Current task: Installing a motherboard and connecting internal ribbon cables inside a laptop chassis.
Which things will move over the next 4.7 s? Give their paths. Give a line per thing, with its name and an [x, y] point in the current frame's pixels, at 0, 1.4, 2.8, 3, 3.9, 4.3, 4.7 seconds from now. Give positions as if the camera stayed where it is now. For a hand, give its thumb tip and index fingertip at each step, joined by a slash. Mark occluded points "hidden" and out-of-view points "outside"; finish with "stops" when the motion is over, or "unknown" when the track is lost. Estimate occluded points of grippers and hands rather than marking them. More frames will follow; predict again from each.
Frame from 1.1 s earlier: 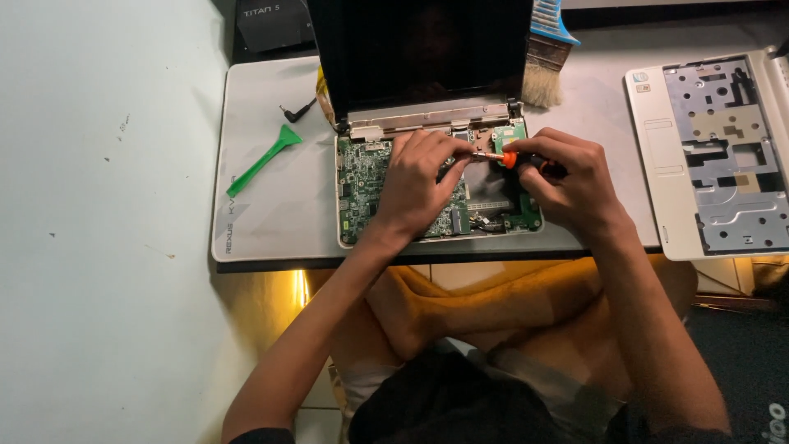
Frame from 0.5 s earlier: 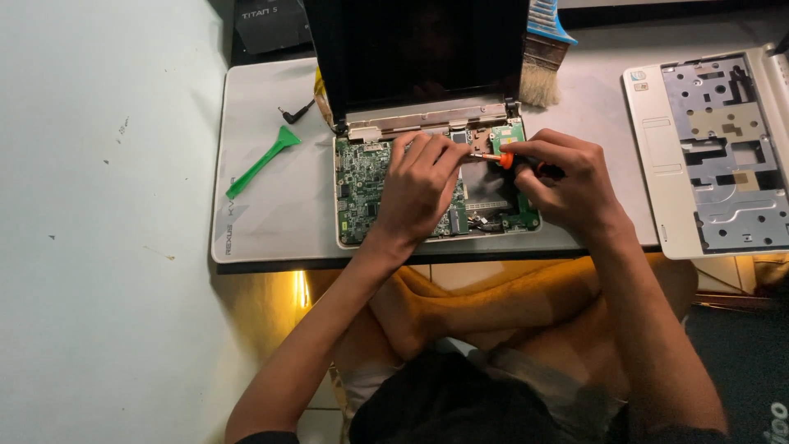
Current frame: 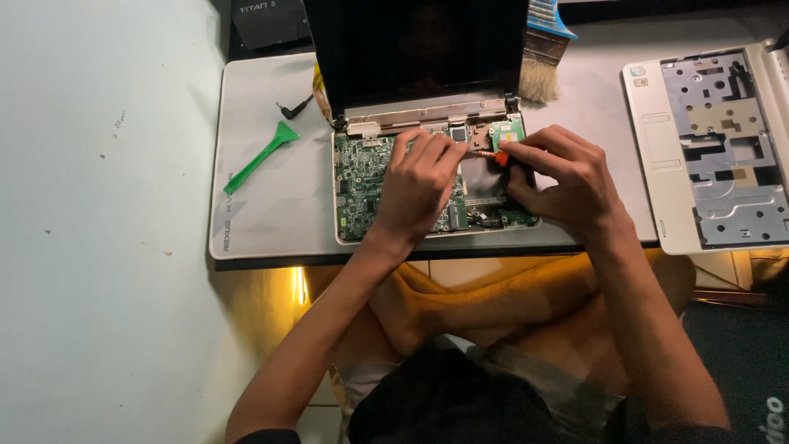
orange and black screwdriver: [508, 159] [540, 98] [502, 108] [498, 108] [506, 111] [502, 116] [502, 105]
left hand: [454, 153]/[463, 148] [508, 205]/[505, 153] [506, 208]/[497, 156] [507, 210]/[497, 156] [466, 168]/[465, 136] [471, 146]/[471, 127] [519, 129]/[504, 98]
right hand: [516, 163]/[500, 149] [530, 115]/[530, 72] [488, 64]/[546, 99] [482, 71]/[533, 88] [494, 67]/[536, 90] [492, 64]/[538, 98] [485, 60]/[558, 108]

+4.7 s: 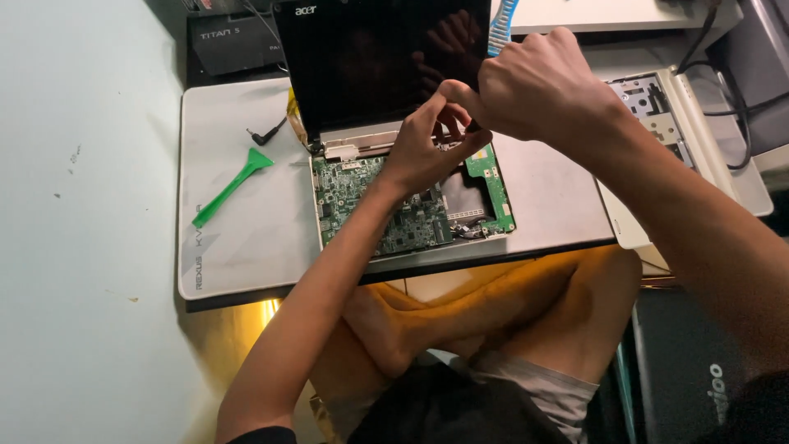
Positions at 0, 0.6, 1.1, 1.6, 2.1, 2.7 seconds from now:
left hand: [489, 140]/[472, 113] [487, 138]/[478, 121] [446, 121]/[464, 99] [438, 126]/[461, 109] stops
right hand: [454, 78]/[523, 121] [454, 100]/[509, 111] [463, 103]/[504, 98] [457, 104]/[510, 109] [461, 116]/[498, 110] [470, 130]/[478, 109]

